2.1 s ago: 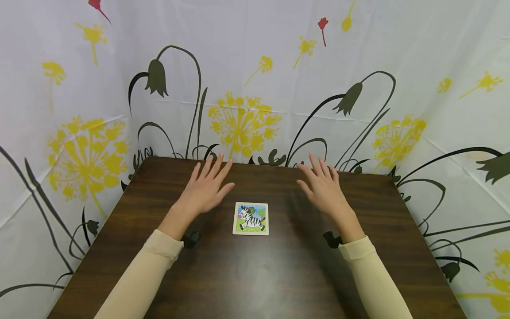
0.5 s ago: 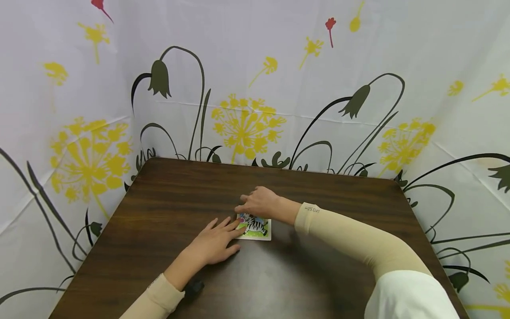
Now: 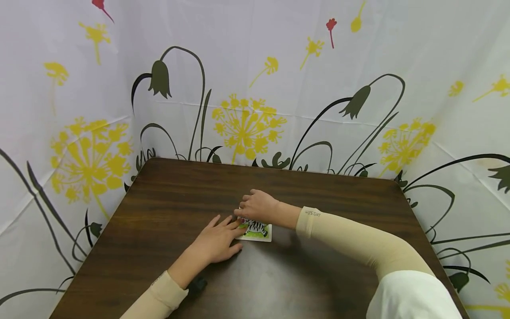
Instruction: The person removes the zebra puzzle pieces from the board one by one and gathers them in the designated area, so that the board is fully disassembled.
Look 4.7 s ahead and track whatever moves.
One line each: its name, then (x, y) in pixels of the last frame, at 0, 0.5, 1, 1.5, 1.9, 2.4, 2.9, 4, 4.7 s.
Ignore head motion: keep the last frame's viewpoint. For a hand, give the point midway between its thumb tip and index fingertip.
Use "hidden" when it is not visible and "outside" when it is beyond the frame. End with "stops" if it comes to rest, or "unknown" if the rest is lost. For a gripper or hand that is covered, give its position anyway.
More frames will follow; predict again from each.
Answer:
blue corner puzzle piece with zebra ears: hidden hidden (245, 216) (245, 215) (246, 214) (247, 212) (246, 212) (267, 205) (283, 208)
right hand: (234, 212) (234, 211) (234, 213) (234, 212) (234, 214) (234, 213) (233, 213) (259, 200) (274, 201)

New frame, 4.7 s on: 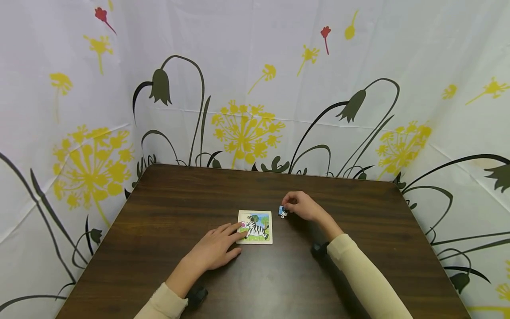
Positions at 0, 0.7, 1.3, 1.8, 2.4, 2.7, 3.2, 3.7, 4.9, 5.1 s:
puzzle piece with dark green treetop: (255, 218) (255, 218) (255, 218) (255, 218) (254, 215) (254, 215) (255, 213) (256, 213) (281, 203) (290, 199)
right hand: (274, 205) (272, 211) (271, 205) (243, 217) (240, 219) (240, 219) (241, 216) (241, 215) (268, 200) (278, 197)

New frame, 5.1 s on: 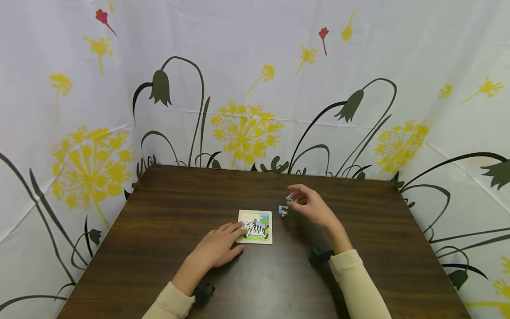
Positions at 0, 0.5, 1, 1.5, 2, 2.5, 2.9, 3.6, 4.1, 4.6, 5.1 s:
puzzle piece with dark green treetop: (290, 198) (300, 208) stops
blue and light green corner puzzle piece: (265, 218) (265, 218) (265, 218) (265, 218) (265, 218) (265, 218) (265, 216) (265, 215) (267, 211) (275, 206) (299, 200)
right hand: (277, 196) (286, 205) (290, 210) (289, 210) (280, 209) (251, 218) (252, 221) (251, 220) (252, 213) (261, 206) (286, 200)

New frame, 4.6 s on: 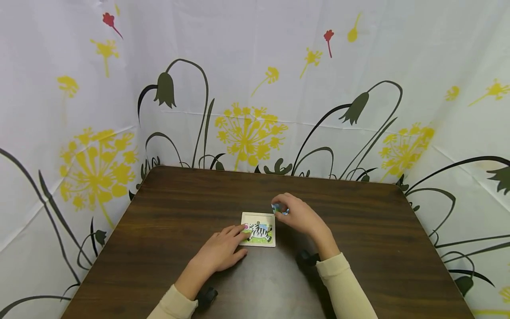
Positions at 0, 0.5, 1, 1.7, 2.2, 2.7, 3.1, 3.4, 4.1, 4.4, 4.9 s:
blue and light green corner puzzle piece: (278, 208) (302, 202) (319, 208) (317, 213) stops
left hand: (240, 241) (241, 238) (241, 236) (239, 228) (236, 224) (236, 223) unknown
right hand: (264, 208) (289, 202) (306, 208) (307, 213) (306, 210) (258, 214) (236, 223) stops

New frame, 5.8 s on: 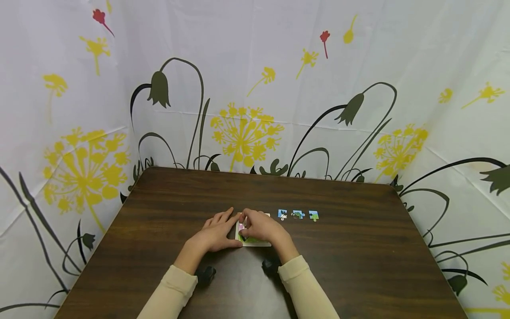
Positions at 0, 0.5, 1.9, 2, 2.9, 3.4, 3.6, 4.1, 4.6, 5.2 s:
puzzle piece with pink zebra muzzle: (242, 226) (248, 221) (283, 229) (284, 229) hidden hidden hidden hidden hidden hidden
right hand: (232, 227) (236, 221) (277, 230) (277, 229) (253, 225) (240, 227) (241, 226) (242, 226) (243, 225) (246, 221)

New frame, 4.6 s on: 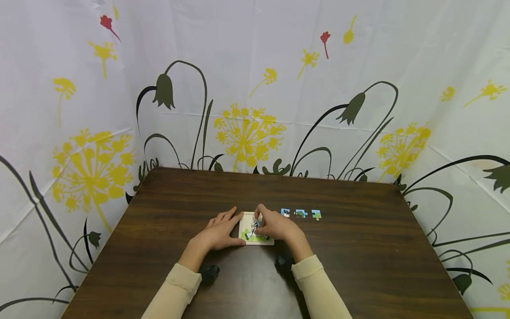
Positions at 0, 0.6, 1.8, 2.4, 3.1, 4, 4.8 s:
puzzle piece with zebra stripes: (257, 224) (259, 223) (292, 223) (304, 226) (302, 228) hidden (304, 226)
right hand: (246, 224) (249, 220) (283, 215) (298, 216) (294, 228) (258, 226) (252, 228)

